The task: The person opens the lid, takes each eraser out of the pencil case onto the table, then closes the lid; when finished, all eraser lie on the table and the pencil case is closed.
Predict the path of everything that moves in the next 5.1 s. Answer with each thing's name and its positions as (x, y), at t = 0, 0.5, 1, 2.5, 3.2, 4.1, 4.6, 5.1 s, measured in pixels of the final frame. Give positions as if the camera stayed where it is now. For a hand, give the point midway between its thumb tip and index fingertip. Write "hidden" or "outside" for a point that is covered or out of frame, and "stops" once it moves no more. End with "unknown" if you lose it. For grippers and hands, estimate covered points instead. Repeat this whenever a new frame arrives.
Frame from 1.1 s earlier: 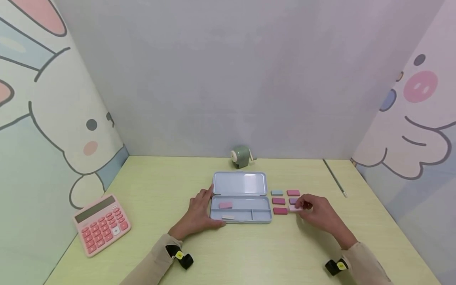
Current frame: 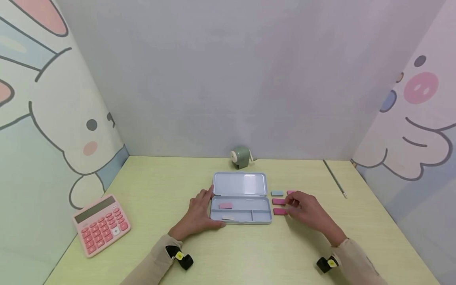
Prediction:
pink eraser: (225, 206) (225, 206) (225, 206) (228, 205) (240, 203) (270, 201) (280, 212) (281, 221)
right hand: (288, 209) (259, 205) (243, 205) (232, 205) (244, 207) (276, 209) (287, 219) (288, 226)

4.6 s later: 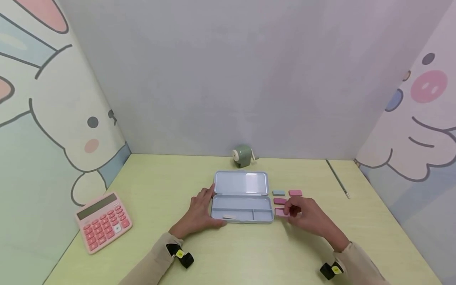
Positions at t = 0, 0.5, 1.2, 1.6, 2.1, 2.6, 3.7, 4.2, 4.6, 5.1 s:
pink eraser: (281, 212) (282, 221) stops
white eraser: (229, 216) (229, 216) (229, 216) (229, 216) (229, 216) (229, 216) (227, 216) (230, 210) (236, 205) (249, 206)
right hand: (289, 219) (290, 226) (285, 224) (264, 217) (240, 214) (228, 219) (227, 219) (228, 208) (236, 208) (250, 208)

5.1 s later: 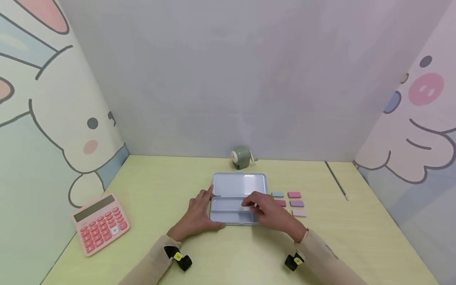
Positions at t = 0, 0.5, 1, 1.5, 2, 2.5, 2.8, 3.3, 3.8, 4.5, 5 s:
white eraser: (247, 207) (259, 211) (271, 213) (287, 215) (297, 221) (299, 222) stops
right hand: (249, 210) (261, 214) (273, 218) (287, 220) (300, 224) (301, 225) (302, 223) (287, 200) (273, 183) (265, 179) (269, 178)

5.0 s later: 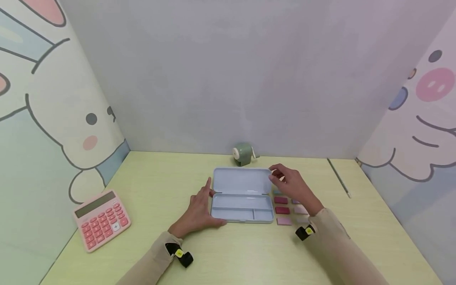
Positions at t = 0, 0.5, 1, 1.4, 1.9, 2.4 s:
light blue pencil case lid: (242, 180) (243, 186) (243, 194) (242, 200) (242, 205) (242, 205)
right hand: (271, 175) (275, 183) (275, 194) (273, 205) (270, 212) (268, 212)

